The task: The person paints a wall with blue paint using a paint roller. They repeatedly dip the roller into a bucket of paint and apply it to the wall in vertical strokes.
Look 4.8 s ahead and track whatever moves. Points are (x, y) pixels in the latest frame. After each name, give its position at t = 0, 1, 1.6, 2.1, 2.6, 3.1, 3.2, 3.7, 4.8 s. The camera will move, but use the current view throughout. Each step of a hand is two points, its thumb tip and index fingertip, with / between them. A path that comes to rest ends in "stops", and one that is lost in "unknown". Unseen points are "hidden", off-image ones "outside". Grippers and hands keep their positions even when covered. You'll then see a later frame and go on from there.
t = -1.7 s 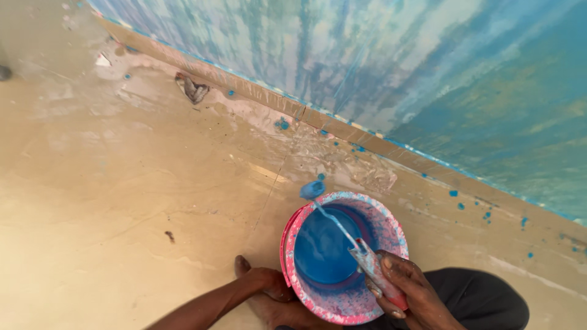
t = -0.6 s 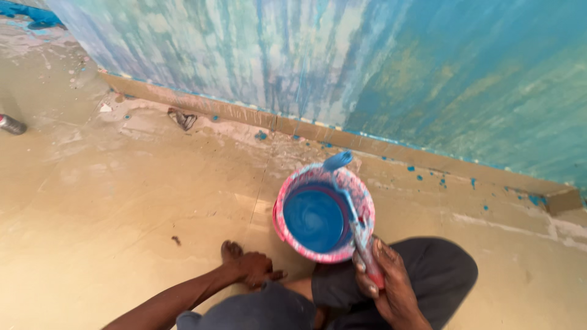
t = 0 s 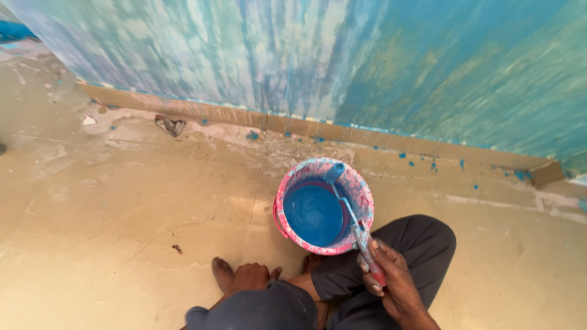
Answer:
small paint roller with red handle: (355, 224) (352, 223) (348, 206) (317, 234) (291, 240) (313, 226) (316, 225) (309, 221) (305, 217)
pink paint-splattered bucket: (324, 206) (323, 208) (324, 207) (276, 201) stops
left hand: (281, 273)/(262, 288) (269, 207)/(276, 216) (266, 193)/(275, 206) (214, 192)/(223, 204) (211, 190)/(218, 201) (144, 160)/(157, 162) (147, 167)/(159, 168) (208, 160)/(217, 164) (215, 181)/(215, 178)
right hand: (375, 245)/(365, 254) (372, 243)/(359, 254) (368, 222)/(358, 235) (343, 255)/(330, 261) (318, 260)/(308, 256) (334, 247)/(319, 252) (336, 245)/(322, 252) (331, 240)/(317, 250) (326, 248)/(335, 235)

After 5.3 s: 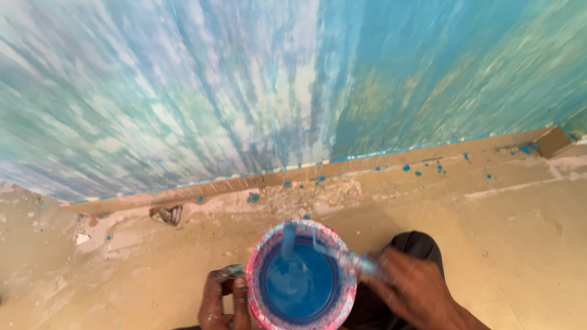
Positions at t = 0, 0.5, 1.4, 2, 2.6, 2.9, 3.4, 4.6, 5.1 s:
small paint roller with red handle: (336, 255) (364, 88) (339, 115) (329, 130) (334, 121) (337, 97) (343, 122) (345, 131) (349, 124)
left hand: (238, 276)/(237, 271) (309, 215)/(304, 204) (343, 157)/(328, 143) (342, 168)/(325, 143) (345, 167)/(326, 139) (347, 150)/(328, 117) (355, 169)/(335, 140) (356, 180)/(338, 153) (357, 175)/(340, 149)
right hand: (370, 277)/(374, 261) (376, 131)/(376, 128) (345, 151)/(342, 148) (333, 162)/(332, 161) (335, 156)/(338, 154) (338, 138)/(339, 139) (347, 161)/(346, 152) (346, 171)/(346, 166) (350, 168)/(349, 162)

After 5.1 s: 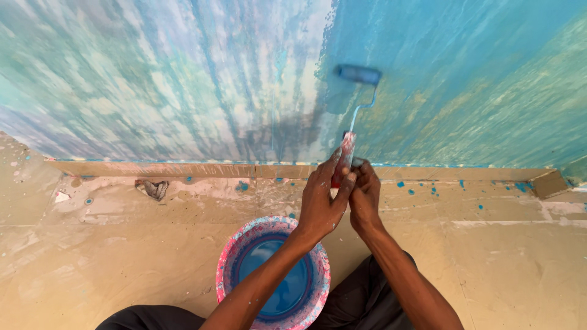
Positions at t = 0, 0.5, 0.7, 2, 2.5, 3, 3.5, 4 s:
small paint roller with red handle: (350, 130) (347, 133) (339, 154) (324, 153) (320, 138) (318, 144) (316, 153) (313, 167)
left hand: (350, 182)/(337, 153) (347, 186)/(333, 158) (345, 197)/(329, 172) (331, 198)/(315, 173) (326, 191)/(311, 166) (322, 198)/(309, 173) (322, 202)/(307, 176) (320, 210)/(305, 184)
right hand: (343, 174)/(344, 168) (340, 178)/(342, 169) (334, 190)/(337, 185) (323, 192)/(324, 185) (317, 183)/(319, 177) (315, 189)/(315, 181) (312, 193)/(313, 187) (310, 199)/(310, 196)

